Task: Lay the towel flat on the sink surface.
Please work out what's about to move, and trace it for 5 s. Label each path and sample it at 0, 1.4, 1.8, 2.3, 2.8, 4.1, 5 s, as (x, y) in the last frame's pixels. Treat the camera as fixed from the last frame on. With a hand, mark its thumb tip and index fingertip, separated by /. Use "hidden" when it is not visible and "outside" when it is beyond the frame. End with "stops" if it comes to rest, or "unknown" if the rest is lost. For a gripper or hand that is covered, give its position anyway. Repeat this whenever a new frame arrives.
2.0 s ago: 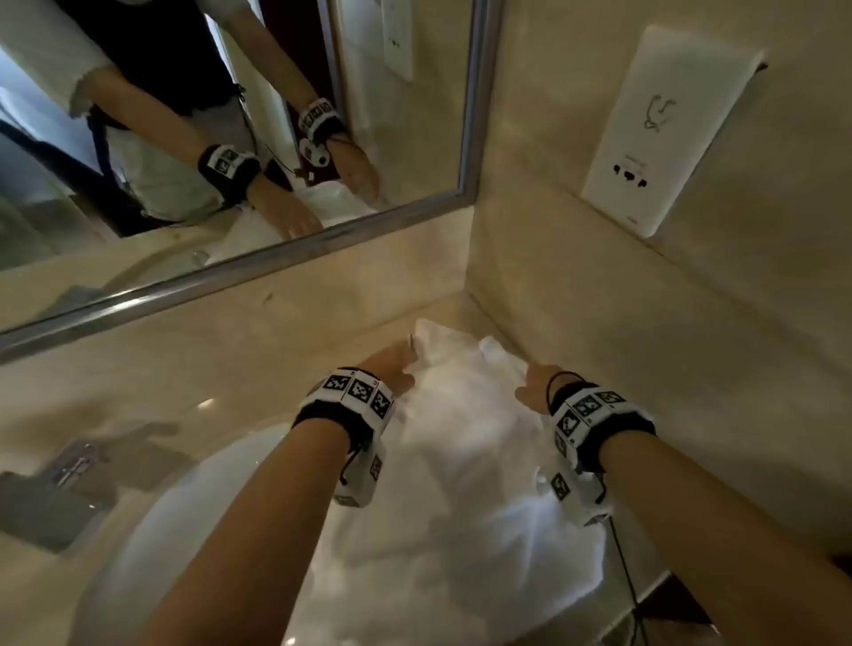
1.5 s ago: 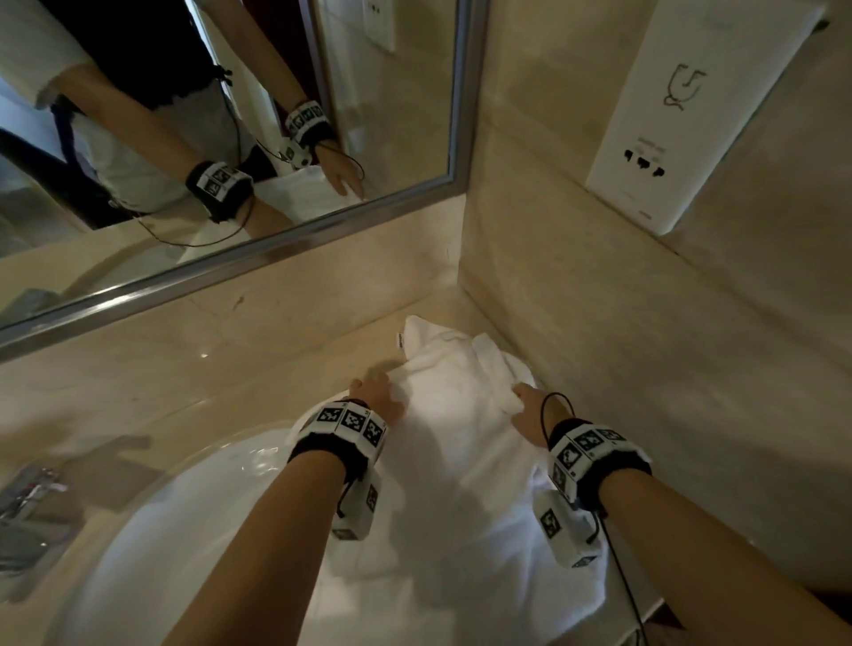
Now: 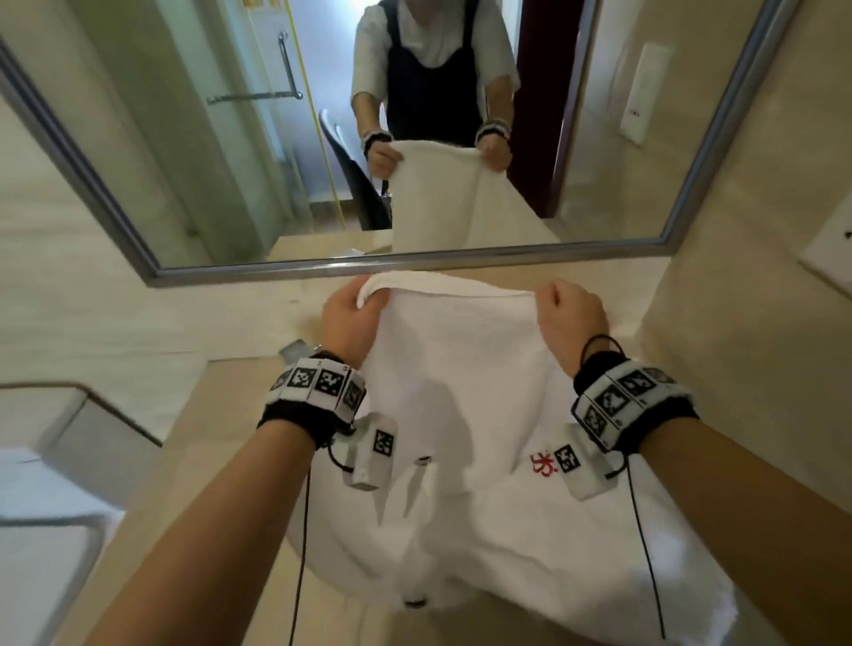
white towel with red flower logo: (459, 386) (140, 432) (138, 441) (175, 405) (196, 404) (232, 502) (269, 495)
left hand: (384, 286)/(392, 287) outside outside outside outside (5, 495)/outside (325, 565)/(331, 551)
right hand: (545, 283)/(547, 315) (234, 307)/(247, 316) (216, 336)/(234, 347) (340, 289)/(351, 288) (363, 371)/(348, 366) (399, 396)/(392, 402) (411, 506)/(396, 506)

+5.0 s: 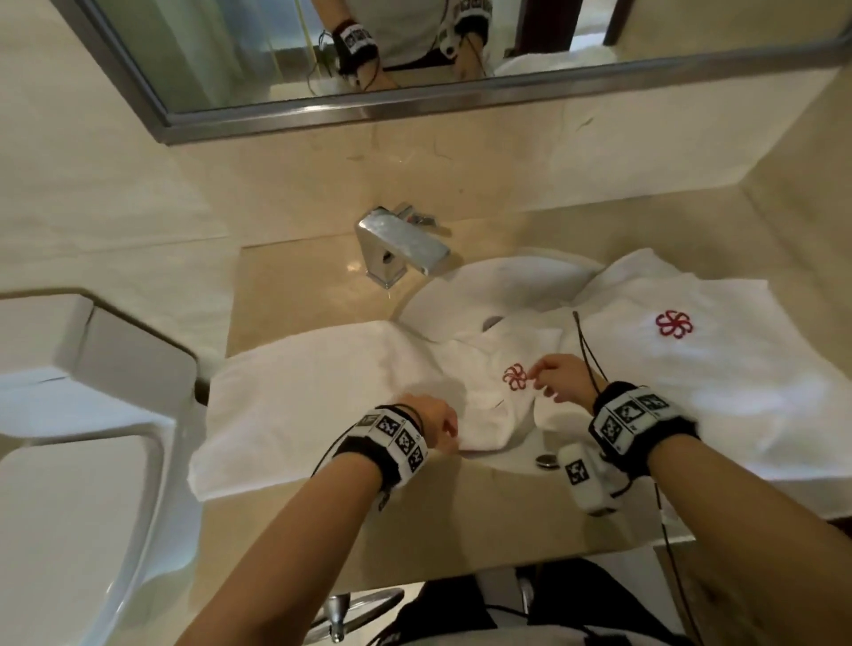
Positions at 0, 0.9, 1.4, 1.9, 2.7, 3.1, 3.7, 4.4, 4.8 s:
white towel with red flower logo: (379, 386) (368, 429) (376, 425) (402, 464) (423, 473) (442, 471) (458, 454) (472, 457) (473, 450)
left hand: (459, 445)/(453, 431) (448, 525)/(447, 529) (488, 433)/(492, 437) (575, 462)/(563, 453) (598, 448)/(594, 450) (625, 478)/(605, 429) (607, 394)/(604, 382) (602, 417)/(630, 418) (629, 410)/(625, 411)
right hand: (542, 382)/(532, 383) (477, 421)/(531, 393) (552, 456)/(548, 450) (623, 528)/(607, 514) (680, 506)/(709, 520) (703, 553)/(732, 564) (658, 468)/(646, 460) (651, 438)/(649, 426) (649, 412)/(655, 436)

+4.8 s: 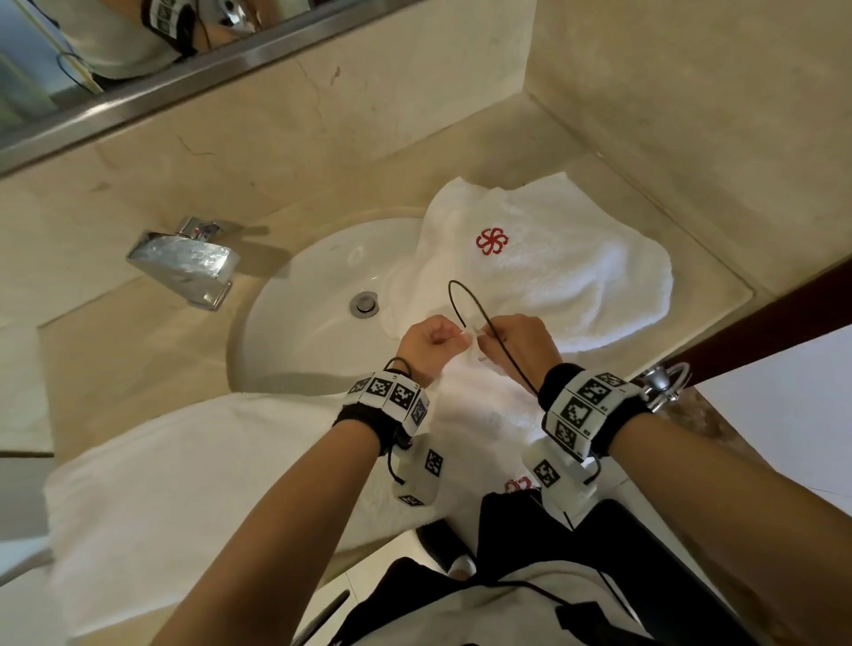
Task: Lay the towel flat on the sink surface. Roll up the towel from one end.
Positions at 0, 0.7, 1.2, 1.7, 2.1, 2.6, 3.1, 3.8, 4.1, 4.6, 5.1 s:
white towel with red flower logo: (286, 446) (310, 431) (338, 425) (300, 505) (300, 505) (245, 496) (212, 498) (196, 489) (210, 488) (218, 496) (254, 485)
left hand: (468, 337)/(459, 340) (475, 301)/(475, 304) (504, 303)/(498, 306) (366, 326)/(367, 324) (84, 437)/(62, 430) (44, 598)/(51, 612) (1, 607)/(31, 576) outside outside (18, 575)/(69, 594) (95, 532)/(75, 534)
right hand: (480, 332)/(490, 352) (520, 389)/(522, 376) (576, 406)/(586, 413) (418, 335)/(448, 349) (225, 277)/(225, 290) (140, 430)/(141, 429) (133, 420)/(138, 419) (142, 399)/(137, 397) (148, 402)/(145, 401) (128, 417)/(134, 397) (213, 406)/(219, 406)

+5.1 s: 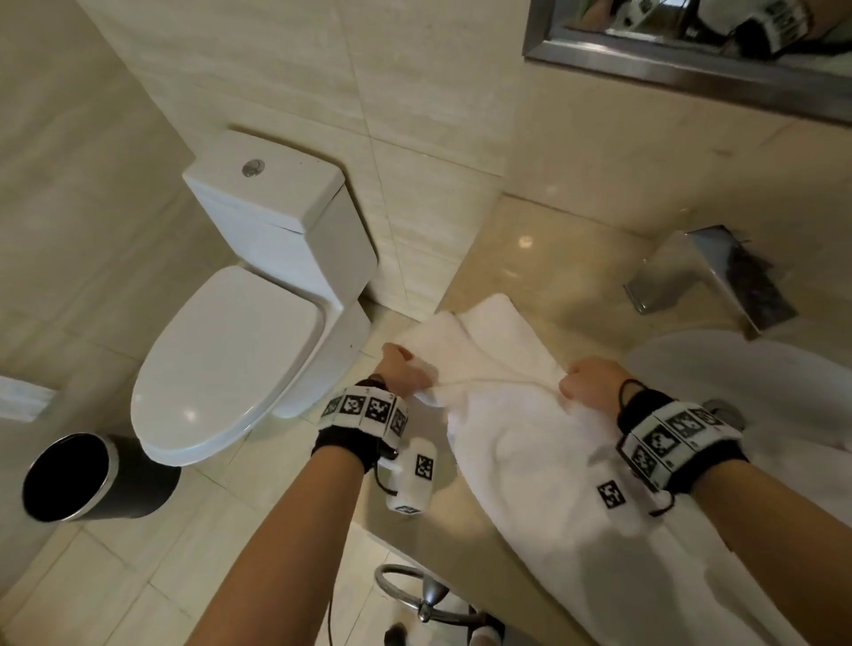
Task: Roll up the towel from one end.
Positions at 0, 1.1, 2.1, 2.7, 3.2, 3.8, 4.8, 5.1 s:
white towel with red flower logo: (546, 486) (535, 398) (565, 422) (563, 449) (561, 447) (512, 462) (506, 443) (502, 450)
left hand: (422, 378)/(404, 359) (419, 288)/(419, 284) (451, 342)/(423, 321) (530, 465)/(517, 505) (538, 485)/(535, 505) (418, 407)/(412, 413) (441, 457)/(395, 412) (454, 540)/(448, 506)
right hand: (564, 383)/(569, 390) (520, 272)/(513, 256) (576, 325)/(570, 322) (622, 606)/(671, 589) (559, 552)/(589, 575) (546, 517)/(534, 525) (562, 483)/(579, 454) (558, 586)/(567, 586)

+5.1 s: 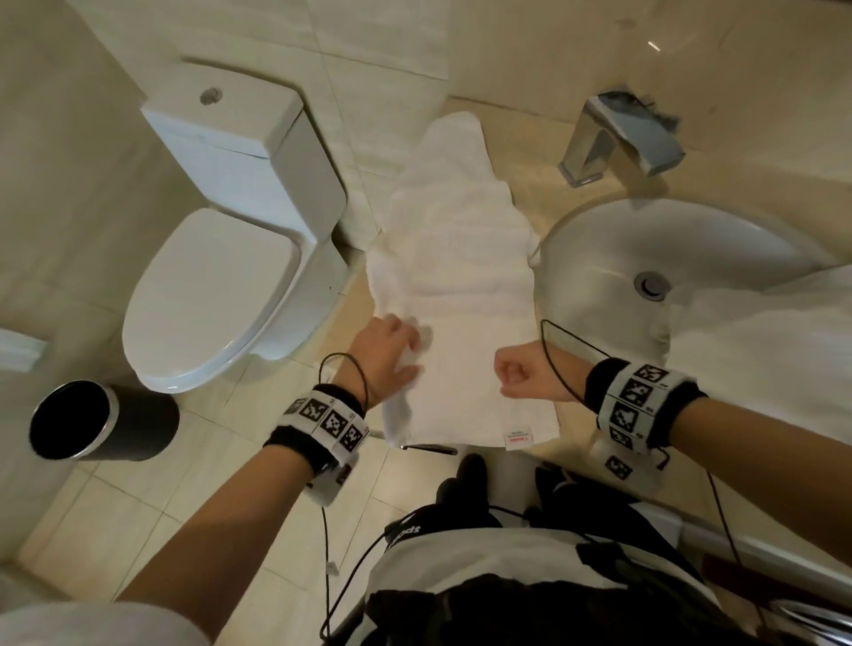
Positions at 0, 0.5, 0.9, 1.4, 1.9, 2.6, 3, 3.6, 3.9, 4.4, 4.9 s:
left hand: (420, 368)/(415, 344) (355, 452)/(409, 425) (380, 426)/(409, 420) (394, 414)/(396, 400) (386, 406)/(375, 424) (383, 394)/(398, 394) (391, 398)/(392, 386) (390, 374)/(374, 379) (390, 372)/(388, 377) (371, 405)/(383, 389) (360, 425)/(384, 397)
right hand: (504, 390)/(509, 383) (523, 451)/(506, 417) (526, 427)/(524, 416) (520, 426)/(528, 413) (513, 400)/(533, 392) (520, 397)/(516, 393) (522, 377)/(518, 373) (521, 411)/(508, 384) (521, 373)/(520, 369) (549, 382)/(530, 377) (558, 381)/(568, 387)

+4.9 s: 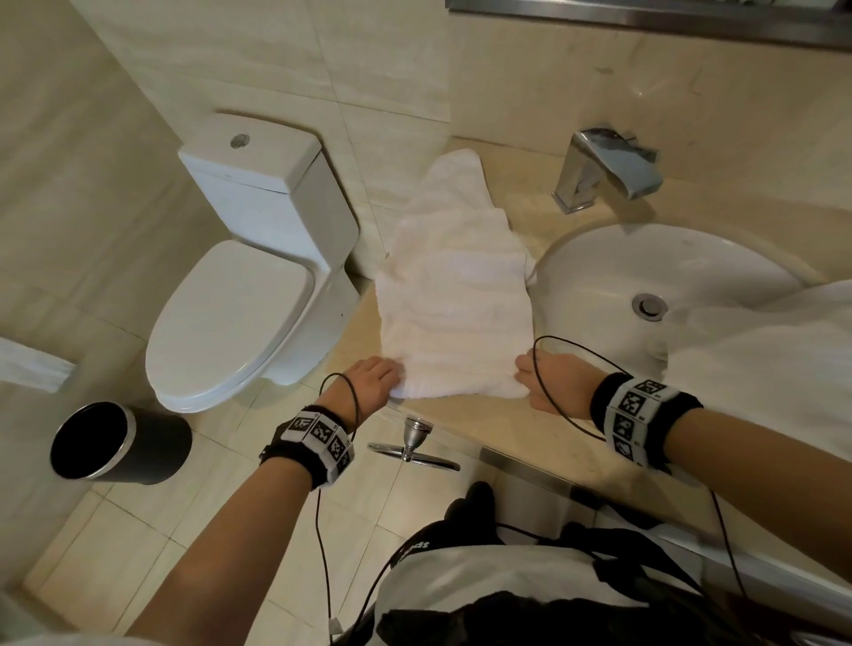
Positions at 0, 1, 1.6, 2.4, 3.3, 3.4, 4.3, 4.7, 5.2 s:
white towel with red flower logo: (455, 293) (450, 289) (451, 285) (451, 274) stops
left hand: (364, 435)/(387, 407) (385, 362)/(385, 358) (393, 388)/(391, 359) (386, 349)/(377, 337) (398, 345)/(391, 343) (406, 366)/(395, 349) (386, 321)/(389, 319) (396, 358)/(393, 324) (396, 349)/(389, 336)
right hand: (553, 391)/(563, 398) (524, 367)/(522, 360) (511, 378)/(513, 368) (526, 380)/(516, 358) (528, 344)/(509, 344) (532, 343)/(511, 347) (523, 346)/(520, 335) (517, 333)/(516, 328) (527, 341)/(526, 339)

